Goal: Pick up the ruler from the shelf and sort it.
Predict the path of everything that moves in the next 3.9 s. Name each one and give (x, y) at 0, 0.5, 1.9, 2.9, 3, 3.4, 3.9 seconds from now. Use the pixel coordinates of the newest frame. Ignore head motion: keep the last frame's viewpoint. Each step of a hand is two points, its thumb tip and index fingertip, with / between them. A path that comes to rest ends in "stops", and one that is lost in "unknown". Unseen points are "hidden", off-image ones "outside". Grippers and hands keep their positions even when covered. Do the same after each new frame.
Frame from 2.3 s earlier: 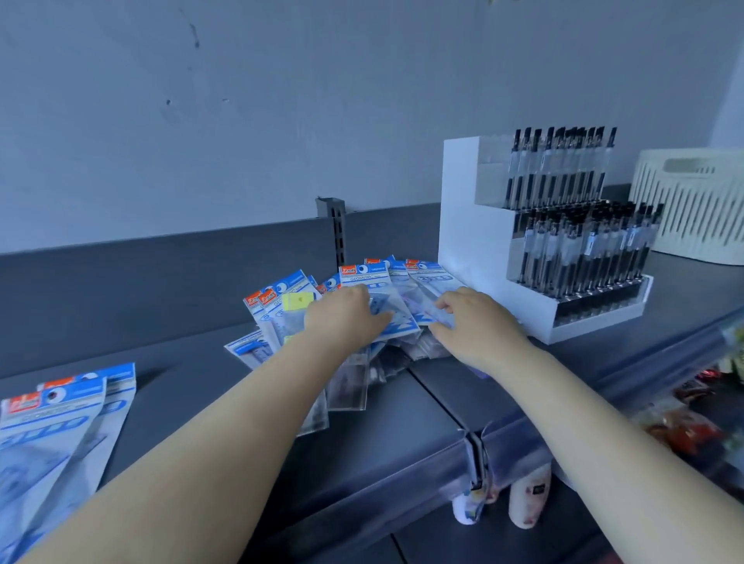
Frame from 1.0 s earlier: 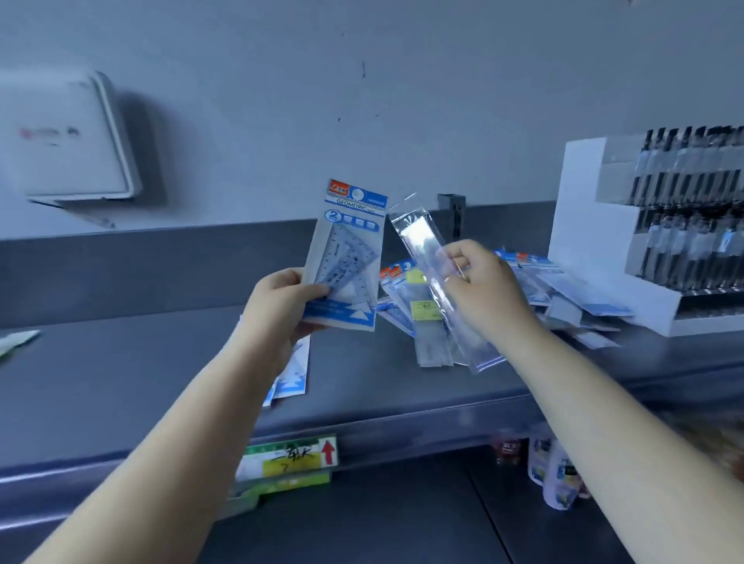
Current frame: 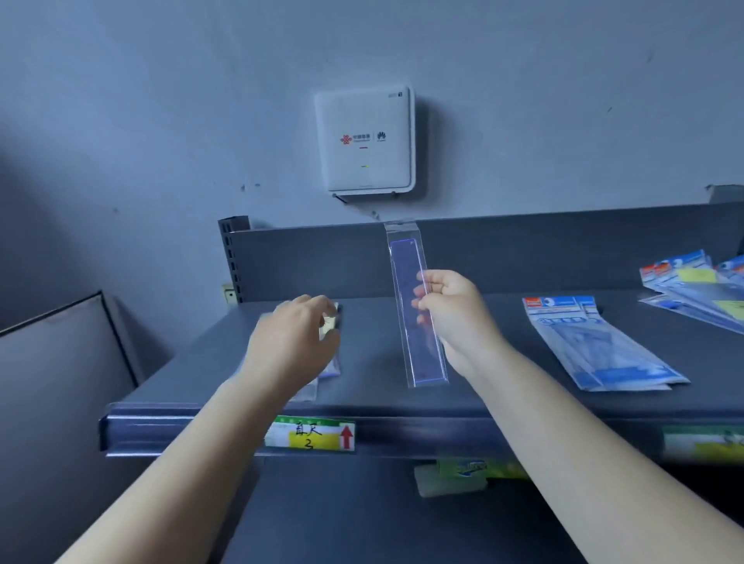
purple ruler in clear sleeve: (416, 305) (260, 318) hidden hidden hidden hidden (336, 340)
clear ruler with yellow label: (724, 311) (724, 311) (724, 311) (725, 314) (725, 310) outside (521, 268)
clear ruler with yellow label: hidden hidden outside outside outside outside (585, 256)
left hand: (332, 318)/(334, 303) (235, 313)/(243, 298) outside outside outside outside (535, 286)/(536, 280)
right hand: (425, 303)/(415, 276) (296, 295)/(324, 268) outside outside outside outside (598, 285)/(604, 267)

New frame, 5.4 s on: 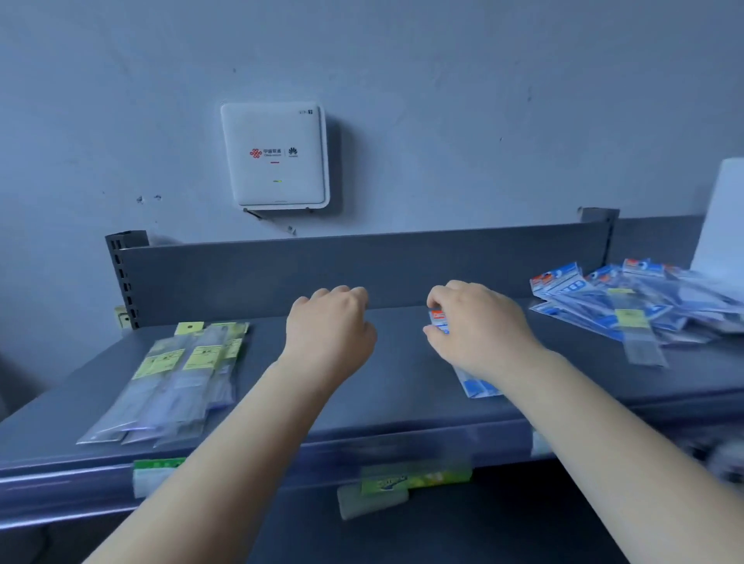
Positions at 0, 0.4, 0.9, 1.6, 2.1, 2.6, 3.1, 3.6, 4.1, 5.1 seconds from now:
clear ruler with yellow label: (635, 327) (635, 327) (635, 327) (635, 327) (635, 327) (635, 327) (635, 327) (635, 327) (635, 327) (633, 310)
blue set square pack: hidden hidden (676, 291) (676, 291) (664, 300) (678, 269) (594, 265) (477, 336) hidden hidden
blue set square pack: outside outside outside outside outside outside (679, 270) (537, 276) (460, 358) (460, 358)
left hand: (362, 309)/(360, 297) (560, 314)/(545, 299) (661, 316)/(645, 305) (714, 310)/(699, 303) (700, 312)/(638, 290) (674, 289)/(673, 280) (589, 295)/(595, 282) (465, 319)/(443, 303) (483, 322)/(479, 310) (656, 328)/(619, 301)
right hand: (425, 310)/(429, 299) (626, 318)/(616, 304) (738, 325)/(728, 318) outside (743, 319)/outside outside (686, 295)/(690, 277) (555, 300)/(552, 276) (574, 312)/(573, 288) (741, 323)/outside

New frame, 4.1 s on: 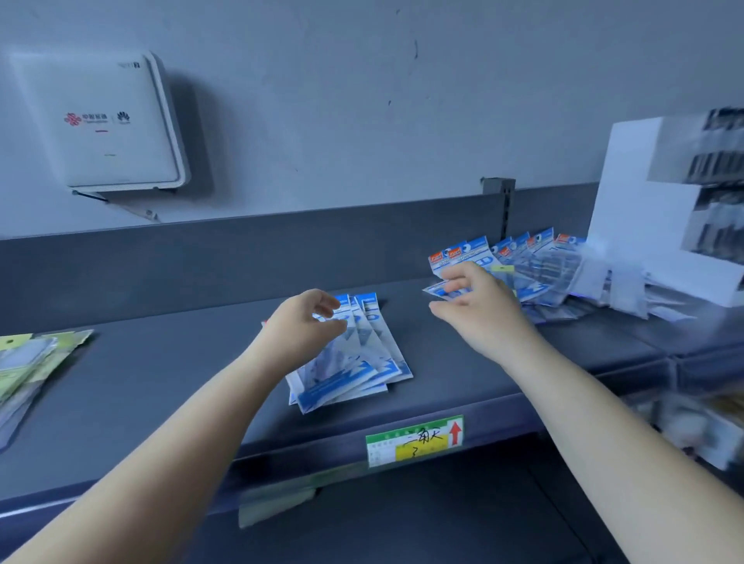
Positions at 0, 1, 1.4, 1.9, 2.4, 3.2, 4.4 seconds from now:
clear ruler with yellow label: (505, 279) (522, 286) (566, 270) (544, 255) (335, 301) outside outside
clear ruler in clear sleeve: hidden (606, 287) (615, 284) (573, 257) (390, 284) (67, 367) outside
left hand: (340, 315)/(341, 301) (533, 306)/(502, 279) (558, 281)/(566, 275) (552, 269)/(557, 258) (342, 322)/(359, 300) outside outside
right hand: (431, 299)/(436, 271) (612, 295)/(636, 281) (631, 294)/(642, 269) (603, 275)/(610, 260) (411, 324)/(408, 296) (41, 449)/(2, 410) outside

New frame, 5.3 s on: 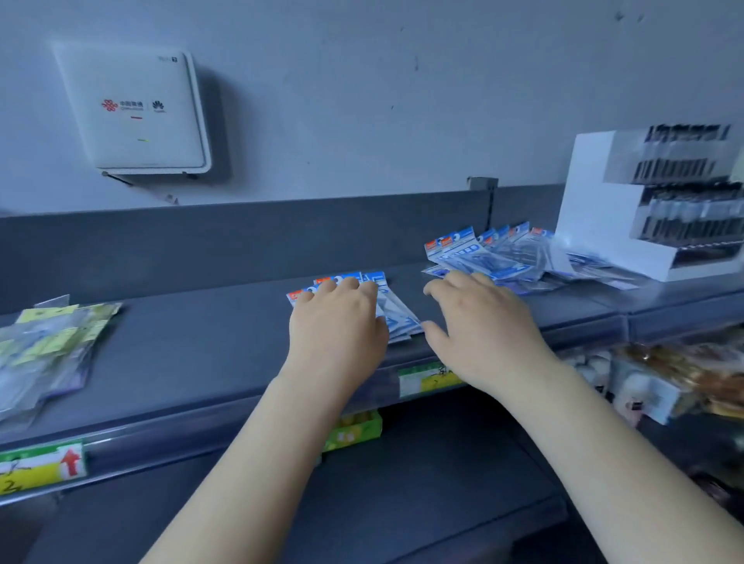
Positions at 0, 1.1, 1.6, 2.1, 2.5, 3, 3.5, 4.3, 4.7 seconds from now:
blue set square pack: (479, 256) (479, 256) (479, 256) (496, 272) (472, 261) (402, 242) (377, 303) stops
purple ruler in clear sleeve: hidden hidden (552, 252) (555, 254) (562, 226) (511, 214) (356, 268) (9, 297) (12, 365)
left hand: (379, 302)/(371, 284) (535, 272)/(525, 264) (522, 283)/(513, 272) (526, 289)/(492, 269) (497, 275)/(470, 252) (415, 271)/(404, 237) (270, 329)/(264, 298) outside outside
right hand: (419, 307)/(420, 284) (564, 275)/(561, 266) (549, 262)/(561, 257) (559, 269)/(567, 244) (582, 244)/(568, 232) (510, 262)/(516, 248) (356, 319)/(354, 284) outside/(28, 279) (48, 343)/(74, 323)

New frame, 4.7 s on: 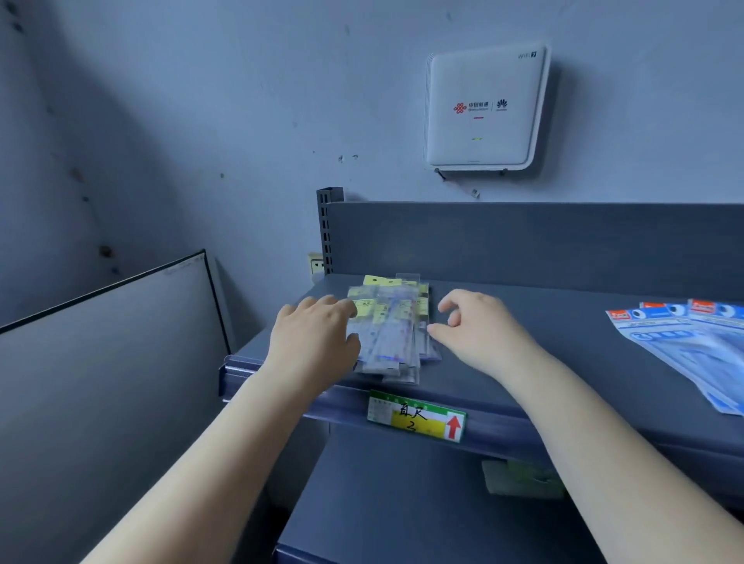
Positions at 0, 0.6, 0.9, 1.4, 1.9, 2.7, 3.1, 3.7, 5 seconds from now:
clear ruler in clear sleeve: hidden hidden hidden hidden outside outside outside (476, 265) (424, 325)
clear ruler in clear sleeve: hidden hidden hidden hidden outside outside outside (547, 285) (438, 322)
left hand: (355, 319)/(356, 296) (646, 365)/(642, 334) outside outside outside outside outside (468, 295)/(474, 275) (662, 293)/(655, 267)
right hand: (429, 318)/(437, 304) (740, 380)/(742, 359) outside outside outside outside outside (534, 331)/(541, 280) (739, 305)/(726, 283)

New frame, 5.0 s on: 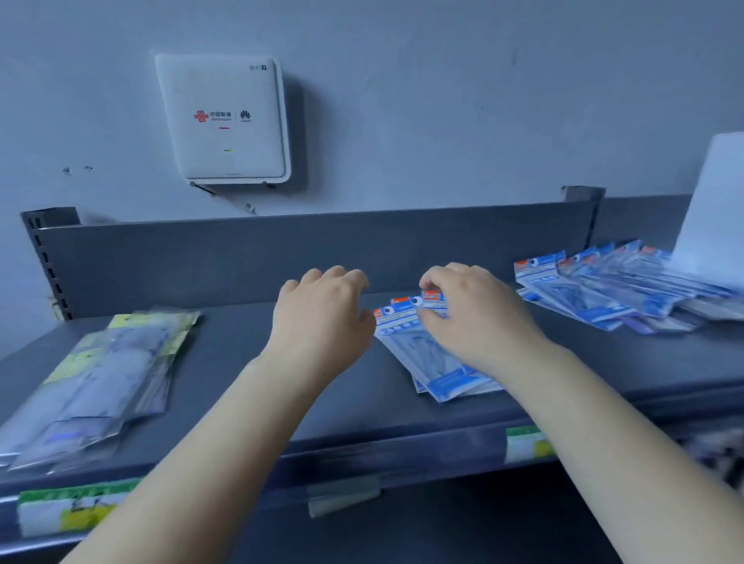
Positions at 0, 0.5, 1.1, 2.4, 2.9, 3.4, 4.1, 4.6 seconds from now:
blue set square pack: hidden hidden hidden (713, 296) (669, 282) (613, 264) (488, 344) (488, 344)
purple ruler in clear sleeve: hidden hidden hidden outside outside outside (540, 285) (240, 315)
left hand: (369, 293)/(368, 269) (624, 304)/(614, 288) (675, 292)/(656, 275) (707, 290)/(672, 278) (689, 281)/(653, 249) (637, 267)/(638, 253) (422, 305)/(416, 287) (149, 331)/(152, 308)
right hand: (419, 295)/(416, 276) (676, 307)/(667, 294) (734, 299)/(722, 287) (741, 287)/outside outside/(740, 273) (741, 275)/(733, 243) (535, 311)/(530, 277) (237, 337)/(240, 288)

